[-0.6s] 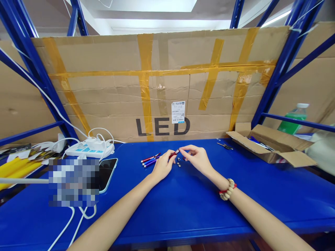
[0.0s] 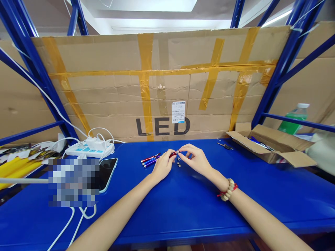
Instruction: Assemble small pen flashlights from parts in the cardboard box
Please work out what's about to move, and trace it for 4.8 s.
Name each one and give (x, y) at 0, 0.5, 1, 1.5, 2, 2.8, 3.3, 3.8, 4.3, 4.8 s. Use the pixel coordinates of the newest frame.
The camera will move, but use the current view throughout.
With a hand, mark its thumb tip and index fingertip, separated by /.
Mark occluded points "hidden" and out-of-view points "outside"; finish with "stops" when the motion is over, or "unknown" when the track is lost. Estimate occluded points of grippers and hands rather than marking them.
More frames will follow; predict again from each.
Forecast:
small silver button battery: (180, 166) (180, 166) (179, 165) (178, 152) (173, 157) hidden hidden hidden hidden hidden
small silver button battery: (178, 163) (178, 163) (178, 163) (178, 163) (178, 163) (177, 164) (177, 153) (173, 152) hidden hidden
right hand: (179, 154)/(178, 153) (179, 157)/(179, 154) (180, 165)/(180, 165) (180, 154)/(178, 153) (176, 161)/(173, 160) (179, 164)/(179, 164) (179, 154)/(177, 154) (177, 155)/(173, 154) (179, 159)/(181, 161) (178, 157)/(176, 154)

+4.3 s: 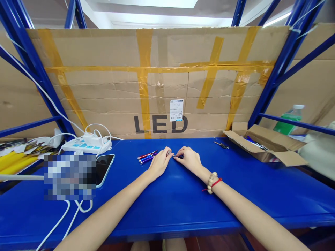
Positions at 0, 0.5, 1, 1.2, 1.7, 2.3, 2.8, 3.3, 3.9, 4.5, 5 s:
red pen flashlight body: (169, 153) (168, 153) (172, 153) (172, 153) (176, 159) (174, 157) (168, 151) (168, 154) (166, 152) (166, 153) (170, 154)
small silver button battery: (174, 156) (174, 154) (179, 145) (176, 148) (179, 158) hidden hidden hidden hidden hidden hidden
red flashlight end cap with clip: (180, 157) (180, 157) (180, 157) (180, 157) hidden hidden (187, 156) (179, 162) (176, 159) (175, 161) (178, 147)
left hand: (172, 153)/(171, 155) (172, 152)/(170, 155) (171, 153)/(174, 152) (172, 154)/(175, 153) (176, 159)/(179, 159) (174, 158)/(178, 157) (171, 151)/(170, 155) (173, 155)/(170, 156) (170, 152)/(168, 155) (172, 153)/(169, 155) (174, 154)/(172, 160)
right hand: (176, 157)/(177, 158) (174, 154)/(173, 152) (180, 146)/(177, 144) (178, 149)/(175, 146) (179, 158)/(179, 158) (175, 156)/(178, 164) (186, 158)/(185, 158) (176, 164)/(174, 164) (171, 162)/(169, 156) (171, 162)/(172, 166) (179, 149)/(176, 149)

